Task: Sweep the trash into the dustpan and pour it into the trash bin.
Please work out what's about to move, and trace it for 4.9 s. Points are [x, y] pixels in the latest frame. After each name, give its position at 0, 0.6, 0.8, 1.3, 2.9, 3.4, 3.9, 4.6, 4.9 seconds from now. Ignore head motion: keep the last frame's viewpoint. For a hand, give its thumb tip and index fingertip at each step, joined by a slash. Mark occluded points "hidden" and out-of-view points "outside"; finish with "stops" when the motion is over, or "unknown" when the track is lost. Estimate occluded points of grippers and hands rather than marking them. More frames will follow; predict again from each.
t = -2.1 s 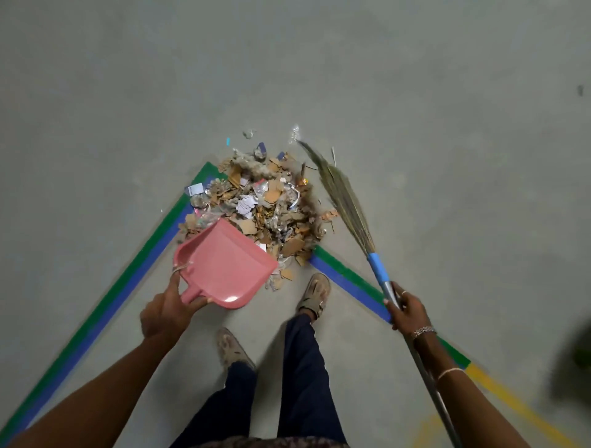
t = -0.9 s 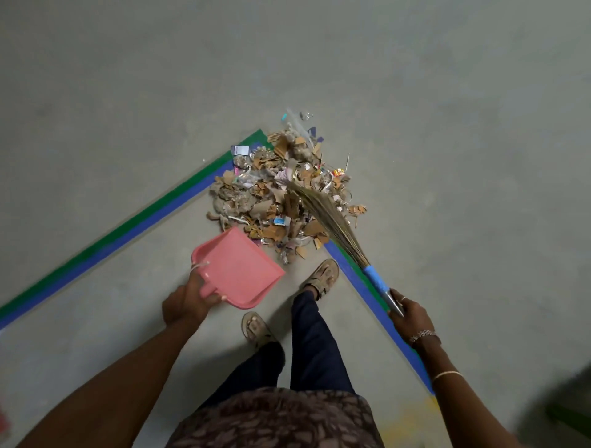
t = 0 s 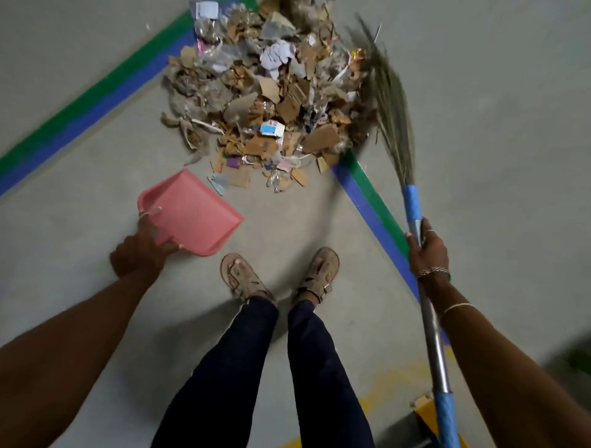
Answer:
pink plastic dustpan: [189, 212] [199, 194] [199, 192] [215, 183] [242, 176] [230, 182] [163, 191] outside outside
grass broom with blue and metal handle: [409, 189] [363, 213] [352, 221] [362, 221] [366, 212] [350, 250] [400, 271] [347, 392] outside
bunch of cardboard and paper scraps: hidden hidden hidden hidden [258, 160] [238, 163] [167, 151] outside outside
pile of cardboard, paper and plastic trash: [268, 92] [263, 103] [258, 101] [255, 101] [251, 89] [246, 81] [257, 69] stops
left hand: [181, 245]/[155, 221] [182, 221]/[159, 195] [180, 218]/[158, 190] [202, 203]/[180, 180] [232, 195]/[208, 175] [225, 203]/[195, 183] [154, 231]/[101, 202] outside outside
right hand: [408, 235]/[423, 223] [367, 256]/[373, 239] [355, 264]/[361, 245] [368, 263]/[369, 251] [375, 236]/[386, 240] [362, 272]/[376, 278] [435, 311]/[457, 317] outside/[487, 419] outside

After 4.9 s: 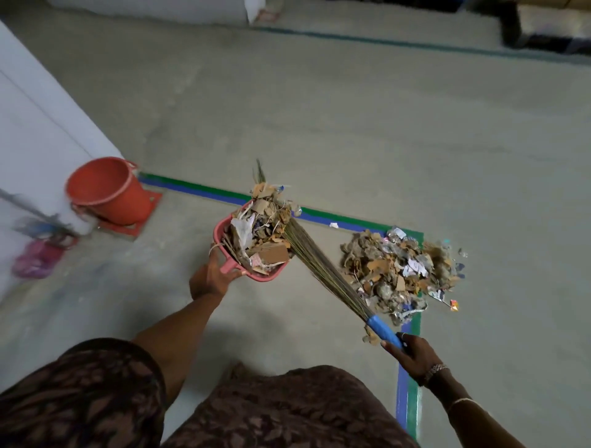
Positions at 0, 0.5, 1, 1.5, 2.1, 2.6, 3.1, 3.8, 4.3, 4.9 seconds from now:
pink plastic dustpan: [249, 249] [146, 263] [57, 272] [30, 236] [16, 181] [9, 159] [27, 155] stops
grass broom with blue and metal handle: [371, 320] [277, 298] [195, 275] [166, 228] [130, 175] [99, 157] [103, 152] [96, 161] [72, 174] [72, 169]
bunch of cardboard and paper scraps: [260, 231] [185, 238] [118, 246] [86, 232] [75, 196] [69, 182] [73, 186] [108, 178] stops
left hand: [246, 271]/[218, 249] [142, 285]/[111, 267] [59, 293]/[20, 283] [29, 250]/outside [14, 190]/outside [5, 168]/outside [21, 161]/[6, 162] [16, 167]/[8, 166] [21, 164]/[15, 164] [22, 166]/[16, 162]
right hand: [384, 341]/[401, 356] [286, 317]/[310, 325] [204, 287]/[229, 291] [175, 238]/[192, 240] [132, 176]/[156, 186] [100, 160]/[116, 164] [108, 155]/[117, 156] [93, 167]/[101, 168] [69, 178]/[80, 180] [68, 175]/[79, 176]

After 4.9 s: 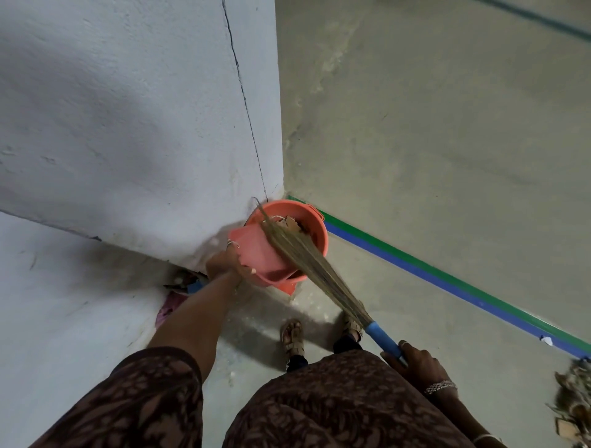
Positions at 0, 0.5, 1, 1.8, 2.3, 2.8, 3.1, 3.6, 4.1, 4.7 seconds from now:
pink plastic dustpan: [261, 253] [259, 256] [269, 256] [372, 304] [558, 406] outside outside outside outside outside
grass broom with blue and metal handle: [369, 326] [363, 323] [385, 323] [479, 410] outside outside outside outside outside outside
left hand: [255, 269]/[240, 254] [235, 260]/[227, 261] [253, 271]/[236, 246] [360, 322]/[348, 289] [532, 412]/[523, 354] outside outside outside outside outside
right hand: [384, 356]/[397, 358] [378, 352]/[390, 353] [393, 353]/[406, 360] outside outside outside outside outside outside outside

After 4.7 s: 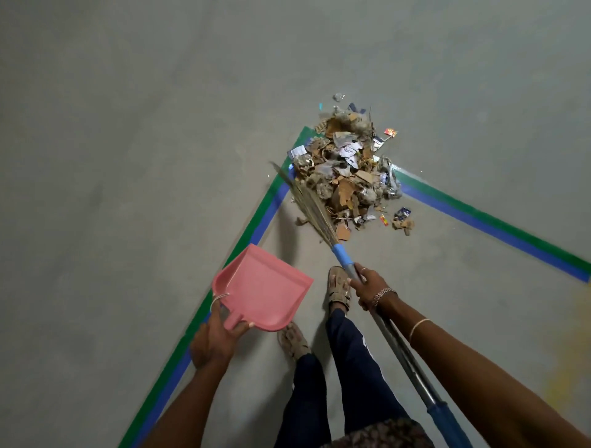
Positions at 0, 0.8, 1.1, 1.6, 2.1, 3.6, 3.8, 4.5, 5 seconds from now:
pink plastic dustpan: [261, 288] [282, 311] [297, 315] [333, 303] [351, 273] [349, 155] [346, 160] [391, 137] [389, 156]
grass broom with blue and metal handle: [337, 247] [379, 294] [394, 303] [436, 316] [444, 286] [449, 143] [437, 142] [467, 95] [454, 82]
pile of cardboard, paper and plastic trash: [344, 171] [344, 171] [344, 171] [344, 171] [344, 171] [344, 171] [348, 157] [396, 103] [396, 103]
left hand: [253, 320]/[220, 299] [268, 343]/[240, 311] [283, 344]/[255, 310] [319, 330]/[291, 291] [336, 297]/[309, 260] [340, 169]/[312, 152] [343, 178]/[313, 166] [394, 157]/[358, 147] [400, 175]/[362, 173]
right hand: [349, 279]/[352, 267] [396, 334]/[401, 315] [401, 335]/[405, 325] [433, 359]/[444, 344] [438, 313]/[441, 308] [447, 167]/[453, 168] [447, 165]/[448, 162] [481, 115]/[481, 107] [468, 107]/[466, 101]

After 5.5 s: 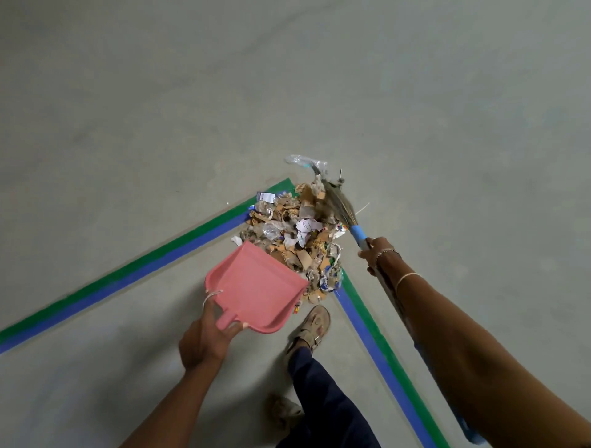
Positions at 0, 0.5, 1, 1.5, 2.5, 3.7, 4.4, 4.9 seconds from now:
pink plastic dustpan: [255, 288] [234, 396] [230, 398] [215, 339] [201, 282] [246, 280] [244, 282] [241, 284]
grass broom with blue and metal handle: [356, 228] [386, 335] [397, 359] [367, 346] [319, 352] [283, 365] [312, 383] [315, 396]
pile of cardboard, paper and plastic trash: [295, 233] [291, 241] [291, 241] [291, 241] [291, 241] [273, 241] [277, 252] [274, 255]
left hand: [247, 322]/[216, 296] [224, 439]/[194, 402] [217, 442]/[191, 400] [189, 365]/[172, 339] [179, 296]/[172, 275] [239, 290]/[230, 270] [236, 291]/[227, 269] [230, 291]/[226, 266]
right hand: [363, 254]/[367, 250] [391, 375]/[396, 366] [411, 410]/[410, 397] [376, 386]/[375, 392] [304, 376]/[318, 371] [278, 399]/[286, 380] [302, 413]/[315, 402] [302, 431]/[314, 416]

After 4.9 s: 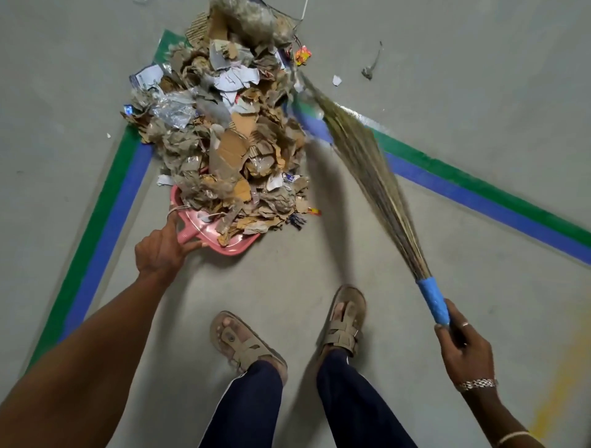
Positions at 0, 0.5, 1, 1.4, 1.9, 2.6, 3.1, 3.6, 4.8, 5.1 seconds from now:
pink plastic dustpan: [215, 222] [213, 220] [216, 223] [225, 220] [202, 218] outside hidden hidden hidden hidden
grass broom with blue and metal handle: [425, 280] [425, 172] [348, 243] [359, 260] [419, 287] outside hidden hidden hidden hidden
pile of cardboard, paper and plastic trash: [231, 143] [231, 143] [220, 146] [221, 149] [209, 127] [37, 108] outside outside outside outside
left hand: [206, 242]/[172, 214] [204, 239]/[171, 210] [209, 239]/[173, 212] [215, 238]/[175, 208] [183, 253]/[124, 207] outside unknown
right hand: [440, 331]/[445, 303] [432, 204]/[434, 204] [367, 271]/[367, 255] [379, 294]/[383, 292] [455, 358]/[458, 317] outside unknown

